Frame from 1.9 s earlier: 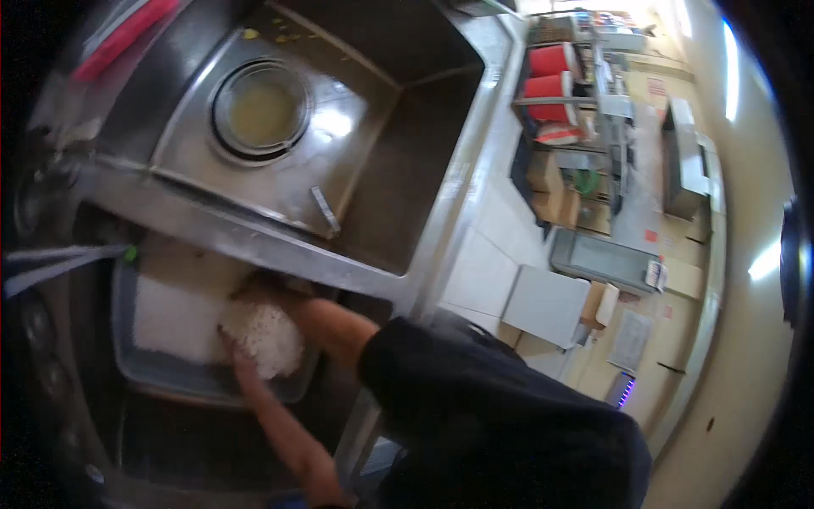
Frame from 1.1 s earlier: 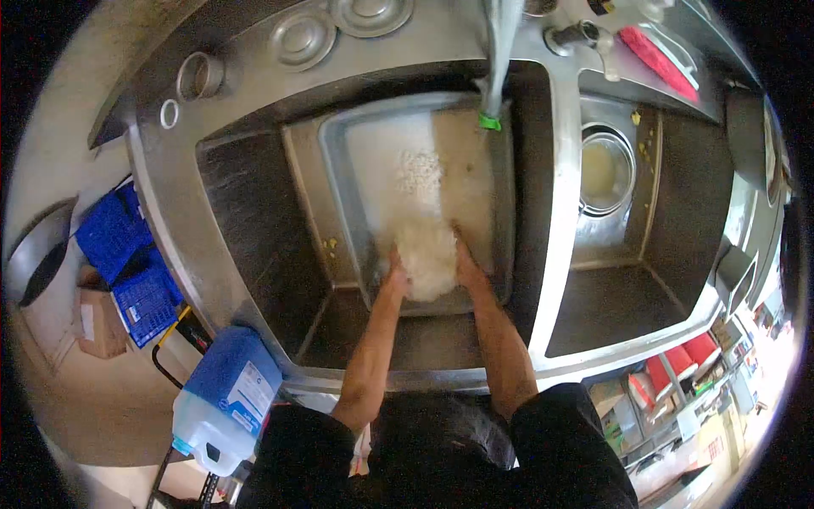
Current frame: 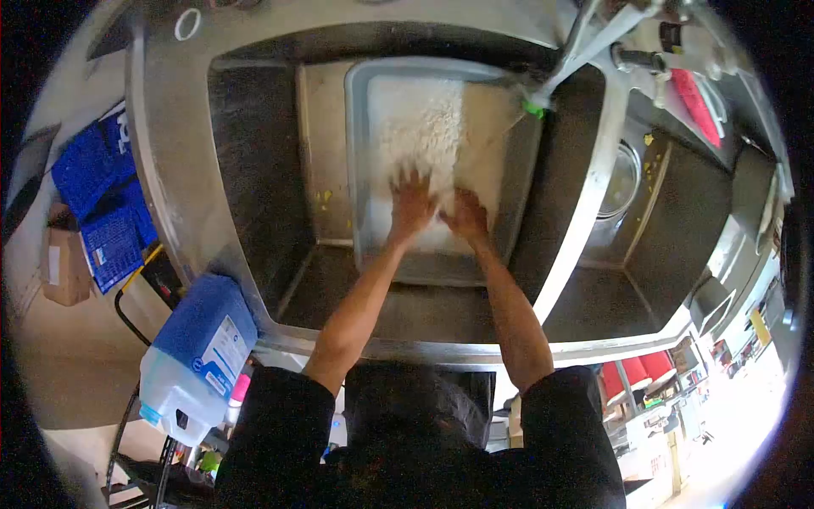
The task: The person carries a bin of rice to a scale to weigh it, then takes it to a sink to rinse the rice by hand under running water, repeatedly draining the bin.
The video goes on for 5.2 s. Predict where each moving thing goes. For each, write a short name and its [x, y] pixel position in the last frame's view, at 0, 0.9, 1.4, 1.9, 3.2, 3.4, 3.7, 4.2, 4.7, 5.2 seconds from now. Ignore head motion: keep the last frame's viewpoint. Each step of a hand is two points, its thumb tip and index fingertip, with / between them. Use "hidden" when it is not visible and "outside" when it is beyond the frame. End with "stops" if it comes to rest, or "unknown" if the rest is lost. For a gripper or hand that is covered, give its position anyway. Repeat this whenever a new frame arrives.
left hand: [439, 195]/[426, 174] [414, 99]/[405, 87] [418, 93]/[406, 76] [440, 201]/[434, 183] [420, 148]/[402, 143] [425, 183]/[412, 176] [402, 199]/[415, 199] [401, 205]/[393, 188] [410, 206]/[411, 197] [424, 139]/[418, 138]
right hand: [444, 206]/[456, 183] [466, 108]/[475, 96] [482, 96]/[493, 87] [443, 199]/[452, 173] [459, 143]/[471, 135] [469, 189]/[471, 185] [451, 215]/[453, 207] [459, 187]/[485, 180] [443, 205]/[442, 192] [459, 150]/[466, 140]

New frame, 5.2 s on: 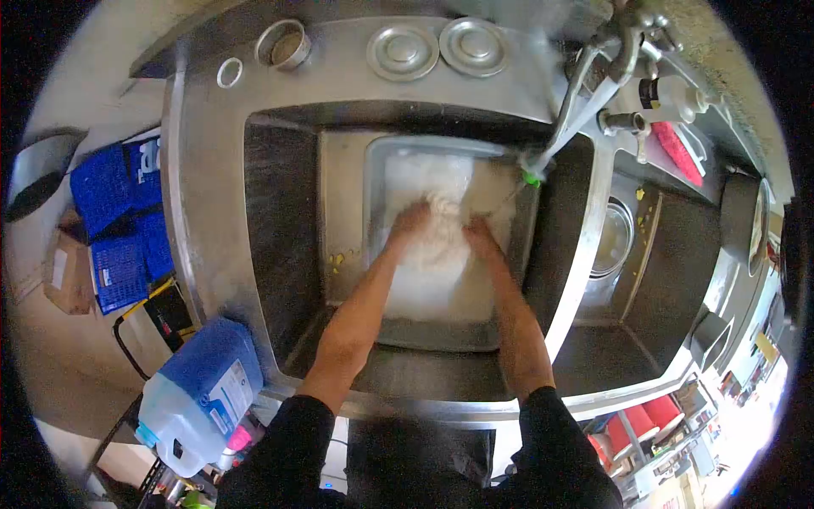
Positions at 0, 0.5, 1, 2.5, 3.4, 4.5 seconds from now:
left hand: [432, 210]/[426, 208] [430, 196]/[425, 188] [436, 248]/[424, 233] [397, 276]/[408, 283] [407, 271]/[411, 262] [430, 205]/[430, 189]
right hand: [465, 220]/[471, 211] [455, 192]/[465, 176] [463, 220]/[473, 195] [473, 278]/[476, 270] [464, 274]/[458, 255] [462, 199]/[466, 186]

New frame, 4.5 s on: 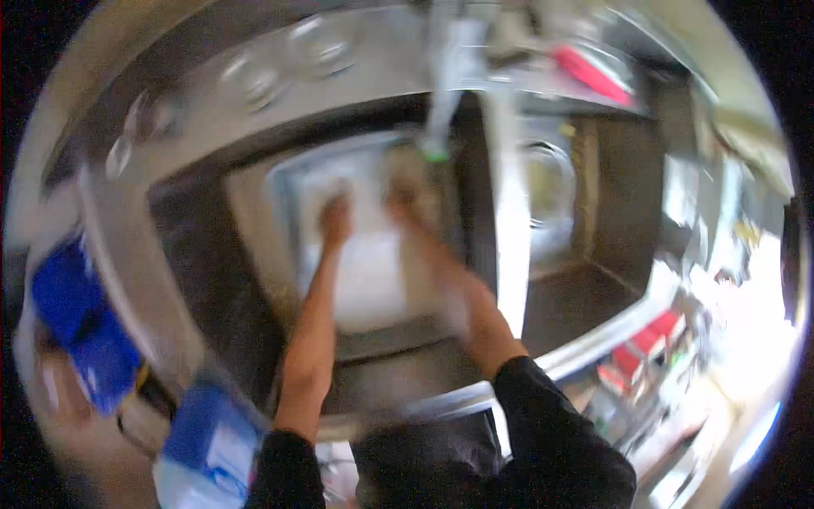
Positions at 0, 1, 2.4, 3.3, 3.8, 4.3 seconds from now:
left hand: [349, 208]/[345, 192] [329, 227]/[322, 219] [356, 292]/[360, 292] [349, 262]/[347, 254] [349, 247]/[347, 233] [362, 272]/[356, 244]
right hand: [378, 192]/[378, 177] [376, 216]/[379, 197] [409, 278]/[416, 270] [391, 234]/[394, 226] [394, 254]/[395, 248] [402, 269]/[404, 245]

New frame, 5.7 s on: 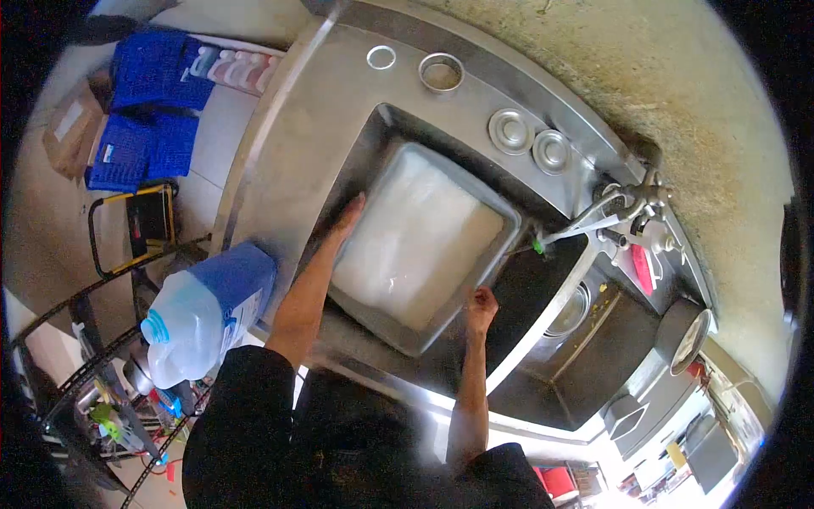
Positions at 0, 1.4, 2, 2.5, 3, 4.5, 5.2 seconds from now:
gray plastic bin of rice: [417, 247] [438, 259] [435, 258] [436, 257] [436, 258] [430, 259] [428, 257]
left hand: [368, 193]/[362, 192] [384, 208]/[385, 204] [383, 208]/[384, 204] [382, 210]/[384, 206] [381, 209]/[383, 205] [378, 204]/[381, 204] [375, 203]/[377, 203]
right hand: [469, 288]/[474, 292] [481, 300]/[484, 306] [477, 298]/[481, 305] [475, 298]/[479, 305] [471, 297]/[474, 302] [459, 295]/[462, 297] [450, 295]/[457, 295]

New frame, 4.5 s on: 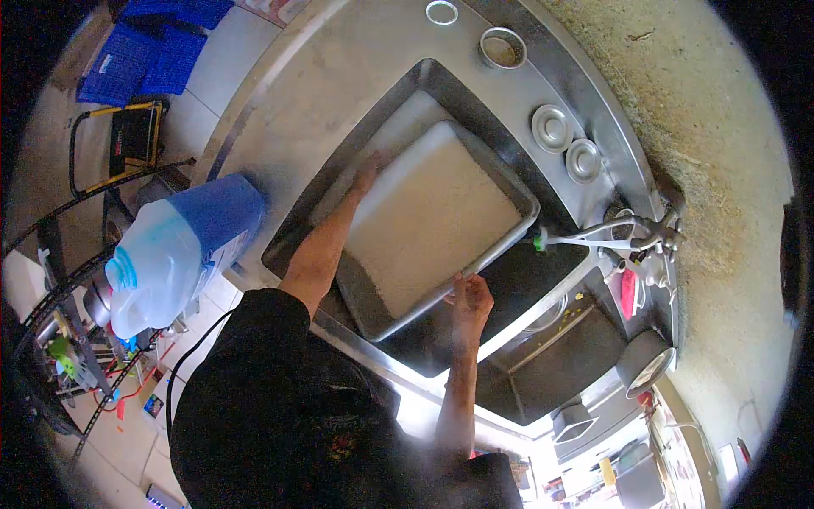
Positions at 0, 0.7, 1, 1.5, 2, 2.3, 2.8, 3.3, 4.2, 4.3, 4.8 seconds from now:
gray plastic bin of rice: [427, 229] [426, 226] [425, 224] [426, 224] [422, 221] [427, 222] [448, 240] stops
metal faucet spout with green tip: [588, 230] [588, 230] [588, 230] [588, 230] [588, 230] [588, 230] [588, 230] [578, 209] [573, 223] [576, 221] [577, 213]
left hand: [385, 160]/[386, 160] [382, 158]/[382, 158] [381, 158]/[382, 157] [382, 157]/[382, 156] [369, 159]/[376, 161] [403, 190]/[398, 190] [440, 219]/[439, 193] [467, 179]/[454, 164] [421, 236]/[420, 217] [418, 252]/[417, 230] [408, 245]/[406, 236]
right hand: [459, 276]/[461, 279] [451, 275]/[457, 276] [446, 273]/[453, 275] [437, 274]/[450, 272] [463, 278]/[481, 275] [467, 279]/[490, 278] [509, 274]/[528, 270] [542, 189]/[540, 186] [535, 223]/[532, 221] [535, 224]/[531, 221] [531, 215]/[538, 211]

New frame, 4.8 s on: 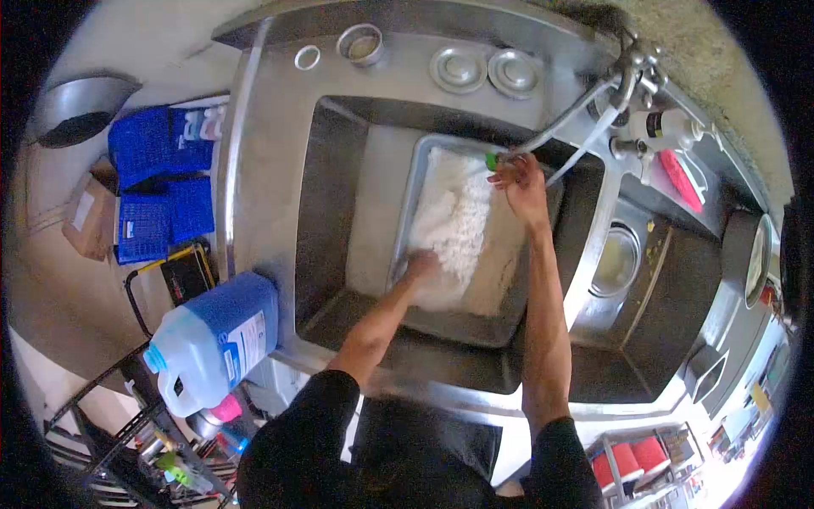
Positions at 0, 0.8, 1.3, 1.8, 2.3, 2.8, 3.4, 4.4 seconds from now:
metal faucet spout with green tip: [555, 129] [575, 143] stops
left hand: [442, 269]/[438, 261] [454, 198]/[449, 192] [452, 177]/[451, 164] [463, 177]/[456, 163] [460, 261]/[457, 236] [455, 210]/[455, 193] [463, 252]/[461, 236] [458, 238]/[452, 216]
right hand: [504, 164]/[511, 155] [524, 203]/[547, 186] [514, 199]/[522, 191] [506, 212]/[507, 205] [467, 271]/[479, 252] [487, 229]/[491, 216] [469, 268]/[480, 252] [473, 243]/[483, 227]

